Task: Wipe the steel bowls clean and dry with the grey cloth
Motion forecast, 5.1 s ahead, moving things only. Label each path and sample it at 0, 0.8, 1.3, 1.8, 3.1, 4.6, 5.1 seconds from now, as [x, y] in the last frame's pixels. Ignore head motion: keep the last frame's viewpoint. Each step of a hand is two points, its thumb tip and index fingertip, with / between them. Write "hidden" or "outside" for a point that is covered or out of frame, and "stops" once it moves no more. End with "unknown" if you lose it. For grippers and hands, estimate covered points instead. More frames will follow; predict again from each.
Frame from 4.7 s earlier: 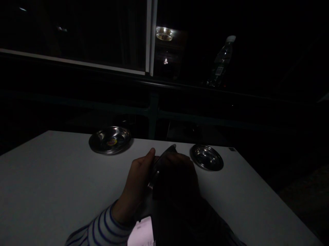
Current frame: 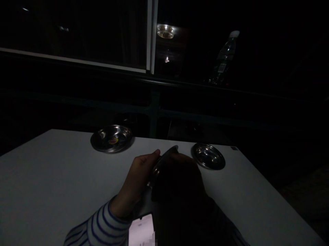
left hand: [162, 151]/[163, 168] [161, 152]/[163, 162] [163, 156]/[165, 163] [159, 152]/[163, 158] [161, 153]/[162, 164] [162, 151]/[158, 170] [161, 151]/[160, 169]
right hand: [162, 175]/[162, 164] [157, 177]/[146, 173] [158, 177]/[153, 173] [154, 184]/[149, 178] [155, 185]/[154, 173] [157, 177]/[156, 170] [163, 175]/[163, 161]

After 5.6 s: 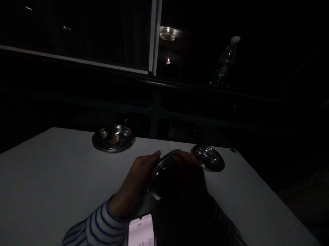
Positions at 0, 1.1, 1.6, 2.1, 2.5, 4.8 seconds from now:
steel bowl: [166, 172] [161, 169] [161, 170] [163, 167] [162, 170] [160, 164]
left hand: [163, 152]/[163, 169] [163, 156]/[166, 162] [163, 154]/[166, 162] [162, 155]/[167, 159] [162, 155]/[166, 160] [159, 152]/[160, 163]
right hand: [168, 169]/[168, 159] [157, 176]/[156, 169] [164, 174]/[163, 159] [157, 181]/[149, 176] [157, 179]/[150, 174] unknown

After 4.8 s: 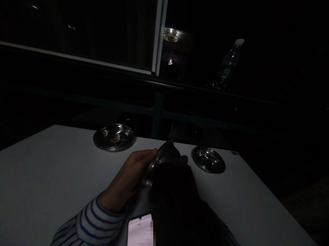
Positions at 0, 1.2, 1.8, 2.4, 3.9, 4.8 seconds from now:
steel bowl: [161, 164] [166, 173] [163, 172] [162, 170] stops
grey cloth: hidden [174, 179] [170, 180] [171, 176] stops
left hand: [160, 152]/[162, 162] [168, 158]/[168, 170] unknown

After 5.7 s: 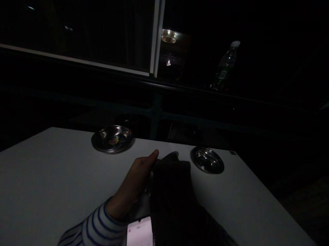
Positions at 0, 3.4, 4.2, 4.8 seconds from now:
left hand: [161, 150]/[162, 173] [156, 154]/[157, 158] [162, 157]/[165, 160] [166, 159]/[171, 163]

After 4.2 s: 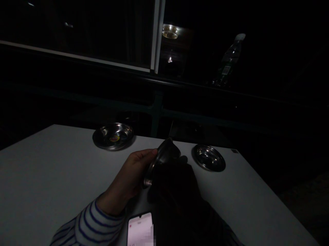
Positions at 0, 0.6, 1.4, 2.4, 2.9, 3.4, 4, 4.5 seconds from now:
steel bowl: [161, 163] [163, 167] [163, 167] [168, 169] [165, 170] [168, 169] [166, 168] [165, 168]
grey cloth: [168, 176] [168, 176] [168, 177] [175, 178] [178, 179] [177, 174] [175, 177] [176, 172]
left hand: [163, 154]/[166, 157] [167, 156]/[172, 160] [165, 152]/[170, 162] [164, 150]/[161, 166] [163, 150]/[161, 167] [162, 150]/[158, 167] [164, 151]/[161, 165] [162, 150]/[162, 166]
right hand: [159, 171]/[158, 168] [166, 175]/[165, 166] [161, 174]/[162, 168] [174, 167]/[173, 155] [176, 166]/[174, 154] [163, 174]/[162, 169] [172, 170]/[169, 161] [164, 173]/[161, 166]

